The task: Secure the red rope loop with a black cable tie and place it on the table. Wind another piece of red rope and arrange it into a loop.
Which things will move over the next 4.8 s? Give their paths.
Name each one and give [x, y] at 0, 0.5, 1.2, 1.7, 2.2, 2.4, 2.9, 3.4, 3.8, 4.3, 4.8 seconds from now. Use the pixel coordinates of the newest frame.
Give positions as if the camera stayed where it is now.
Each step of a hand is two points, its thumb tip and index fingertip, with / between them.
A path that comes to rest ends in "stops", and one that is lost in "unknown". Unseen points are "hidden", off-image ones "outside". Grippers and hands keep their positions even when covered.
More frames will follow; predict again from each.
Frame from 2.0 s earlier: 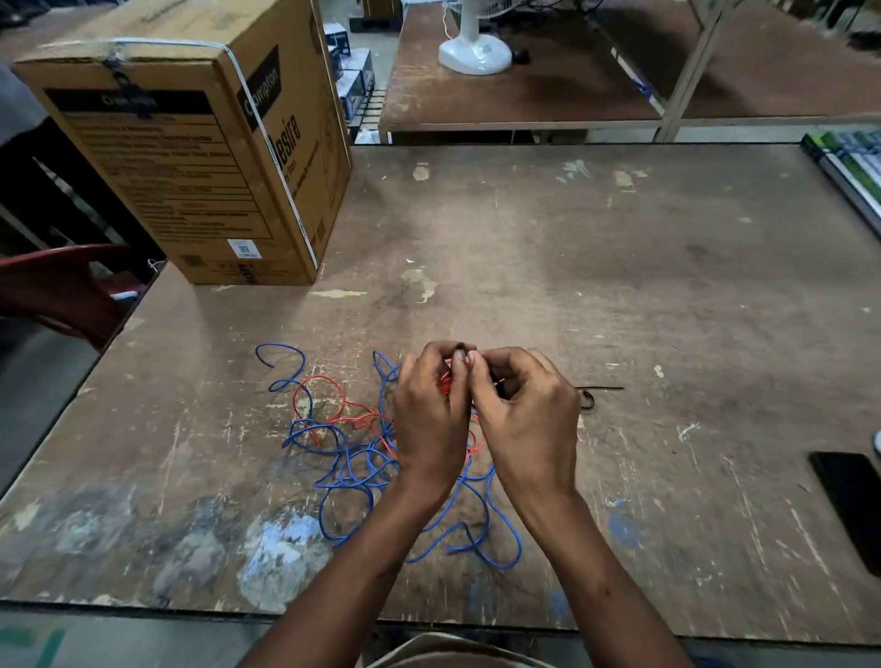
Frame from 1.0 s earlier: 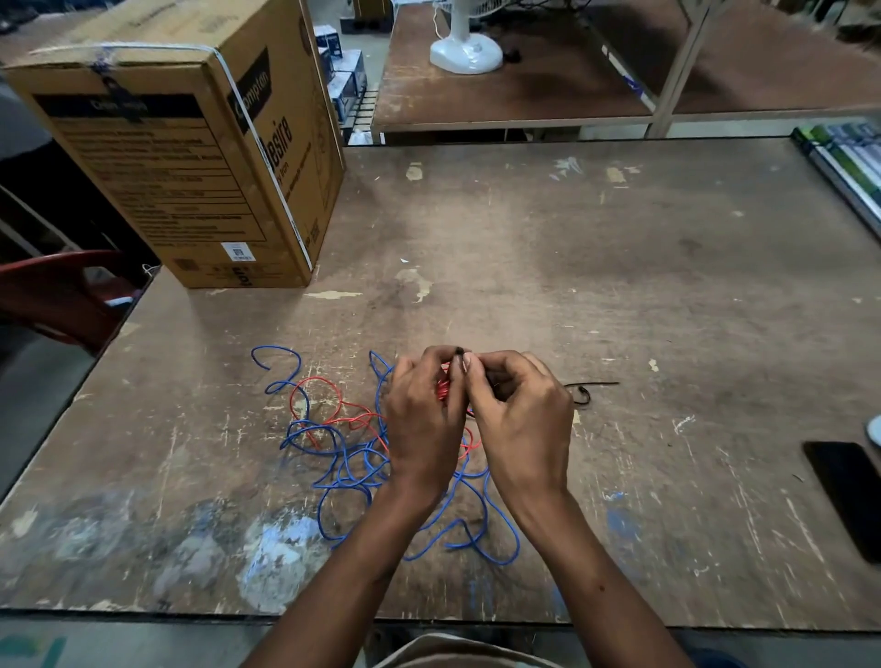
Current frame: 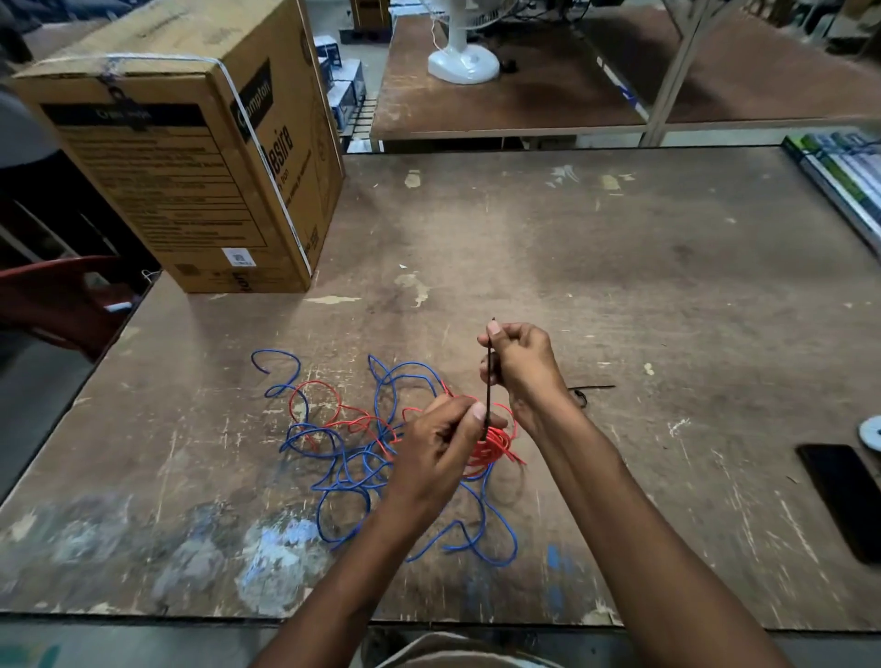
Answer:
small red rope coil: [489, 445] [468, 424] [483, 376] [485, 313] [486, 323] stops
black cable tie: [489, 386] [468, 336] [503, 318] [493, 319] [485, 320] stops
long loose red rope: [351, 420] [351, 420] [351, 420] [351, 420] [351, 420] [351, 420] [407, 425] [333, 431] [396, 484] [426, 658] outside
left hand: [475, 399]/[501, 411] [465, 382]/[458, 406] [478, 341]/[473, 353] [474, 329]/[482, 318] [437, 344]/[442, 333] [421, 378]/[421, 373] [426, 442]/[418, 429] [408, 432]/[400, 402] [434, 461]/[432, 405] [434, 484]/[446, 433] [460, 512]/[474, 481]
right hand: [490, 323]/[489, 331] [460, 355]/[454, 358] [482, 350]/[488, 347] [499, 337]/[487, 324] [497, 342]/[510, 301] [485, 379]/[483, 362] [474, 424]/[469, 413] [458, 406]/[467, 384] [447, 545]/[486, 469] [488, 603]/[513, 608] [461, 546]/[438, 520]

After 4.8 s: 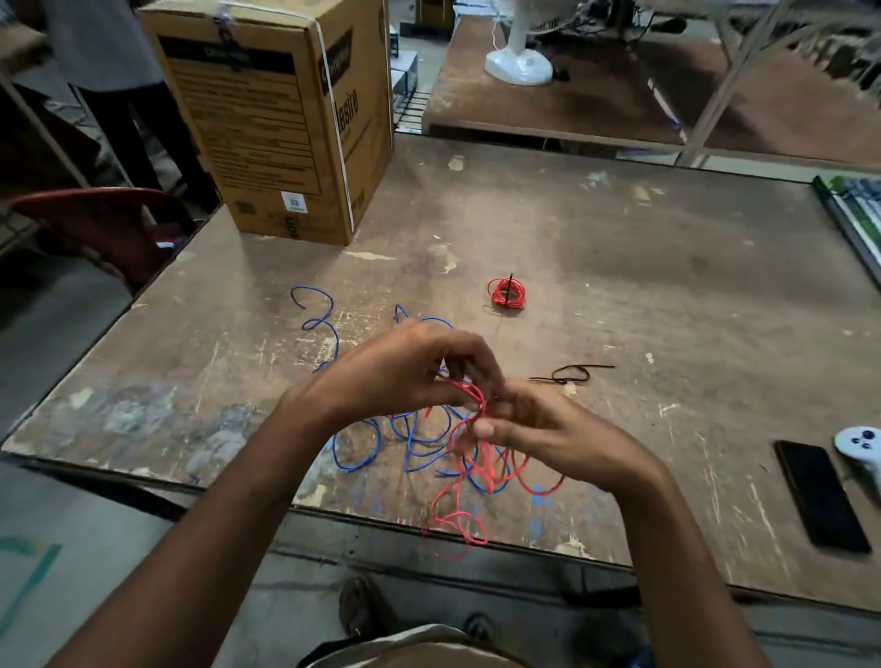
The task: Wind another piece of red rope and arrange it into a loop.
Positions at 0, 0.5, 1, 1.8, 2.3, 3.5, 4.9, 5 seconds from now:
long loose red rope: [482, 461] [479, 435] [428, 441] [467, 440] [464, 358] [414, 342] [500, 280] [496, 271]
left hand: [476, 396]/[492, 371] [423, 348]/[432, 335] [449, 370]/[462, 340] [409, 305]/[396, 335] [458, 315]/[432, 336] [437, 247]/[456, 207] [505, 269]/[532, 281] [504, 266]/[527, 255]
right hand: [475, 415]/[456, 403] [483, 407]/[446, 375] [443, 430]/[440, 399] [471, 416]/[451, 408] [443, 409]/[426, 402] [414, 346]/[399, 343] [458, 368]/[446, 379] [451, 389]/[435, 382]

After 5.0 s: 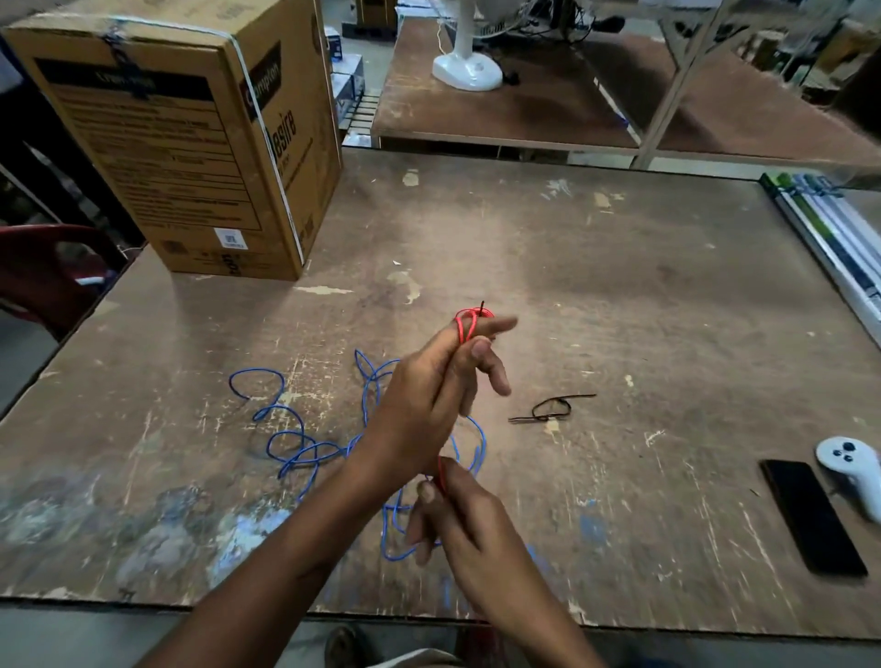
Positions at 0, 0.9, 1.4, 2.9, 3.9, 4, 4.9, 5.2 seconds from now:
long loose red rope: [465, 328] [466, 334] [486, 410] [481, 425] [460, 419] [454, 410] [429, 401] [423, 404]
left hand: [476, 337]/[501, 317] [459, 341]/[501, 334] [465, 409]/[498, 446] [453, 349]/[485, 389] [451, 327]/[464, 389] [423, 286]/[453, 340] [352, 279]/[386, 301] [450, 392]/[443, 420]
right hand: [425, 482]/[405, 475] [435, 474]/[410, 467] [526, 390]/[498, 402] [468, 451]/[439, 435] [469, 428]/[483, 450] [469, 442]/[477, 459] [446, 438]/[408, 427] [428, 435]/[418, 445]

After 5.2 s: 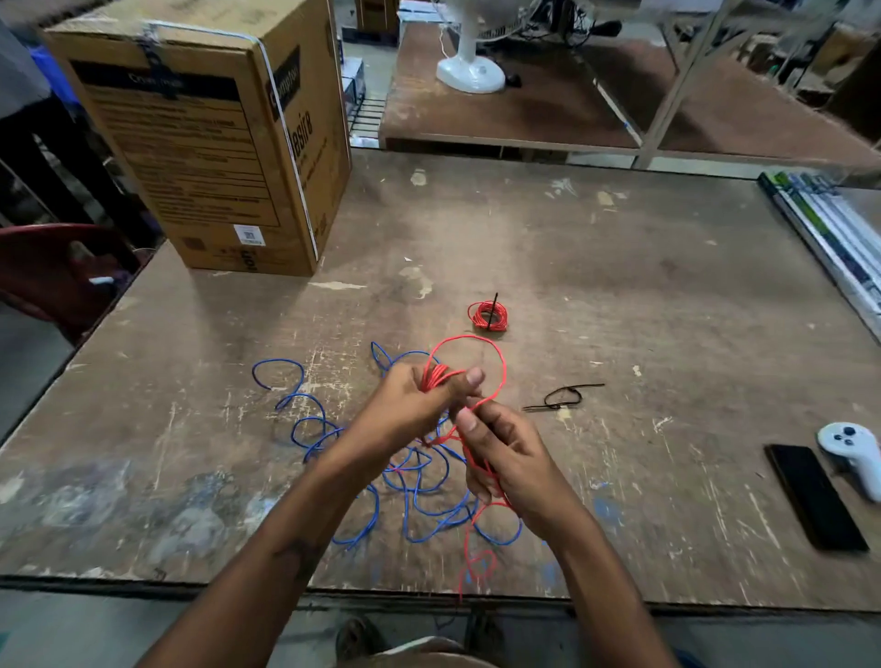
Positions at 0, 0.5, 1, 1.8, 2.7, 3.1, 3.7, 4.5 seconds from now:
long loose red rope: [452, 383] [454, 374] [412, 359] [452, 369] [437, 396] [438, 403] [442, 389] [437, 369]
left hand: [477, 371]/[469, 399] [475, 382]/[473, 399] [389, 257]/[394, 261] [394, 306]/[409, 330] [449, 409]/[446, 406] [467, 407]/[466, 409] [489, 406]/[469, 385] [416, 352]/[416, 358]
right hand: [458, 411]/[446, 422] [464, 392]/[467, 433] [432, 496]/[459, 545] [443, 424]/[425, 432] [464, 402]/[449, 398] [464, 393]/[459, 391] [485, 383]/[483, 399] [490, 402]/[481, 386]

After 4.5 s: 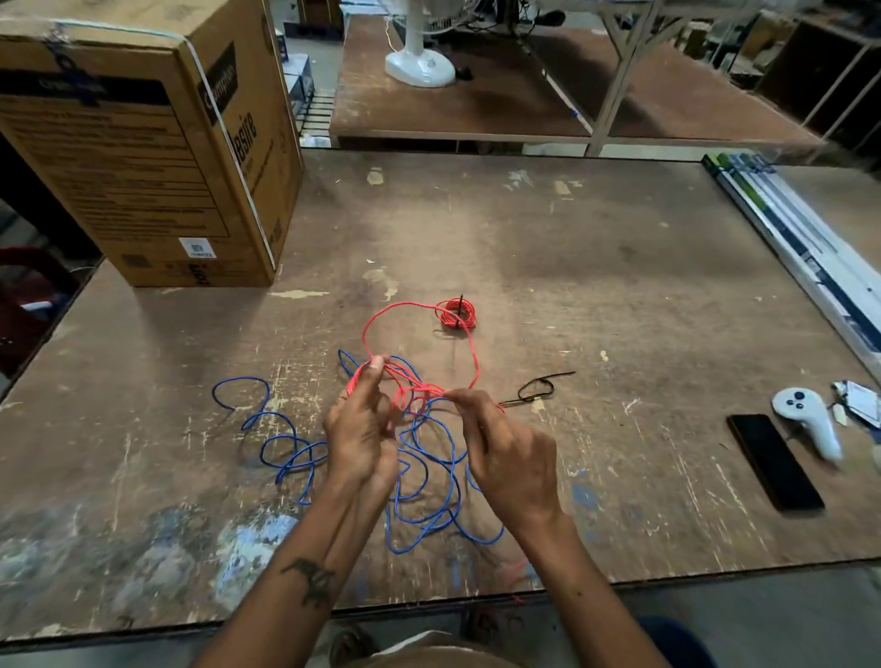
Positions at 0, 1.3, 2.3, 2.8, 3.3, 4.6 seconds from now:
long loose red rope: [406, 376] [382, 328] [414, 401] [448, 417] [381, 383] [392, 354]
left hand: [383, 360]/[383, 366] [367, 306]/[374, 314] [431, 398]/[421, 412] [463, 441]/[456, 435] [365, 342]/[348, 364] [405, 329]/[419, 329]
right hand: [463, 405]/[452, 389] [454, 407]/[415, 422] [452, 402]/[451, 406] [489, 385]/[487, 380] [473, 463]/[453, 480] [425, 412]/[435, 391]

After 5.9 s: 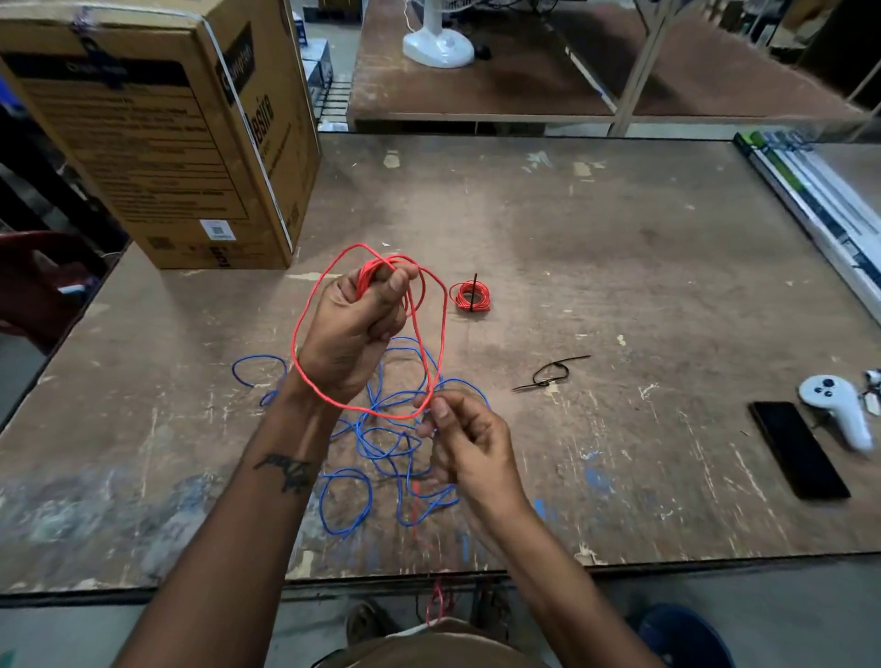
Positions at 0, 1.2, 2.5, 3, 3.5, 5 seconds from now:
long loose red rope: [392, 289] [375, 302] [398, 350] [415, 314] [427, 326] [420, 345]
left hand: [409, 269]/[412, 273] [374, 274]/[391, 273] [421, 348]/[389, 365] [404, 302]/[424, 333] [419, 313]/[431, 347] [422, 325]/[450, 354]
right hand: [433, 401]/[424, 408] [427, 464]/[412, 478] [447, 397]/[433, 401] [466, 417]/[440, 409] [454, 347]/[434, 353] [429, 331]/[436, 345]

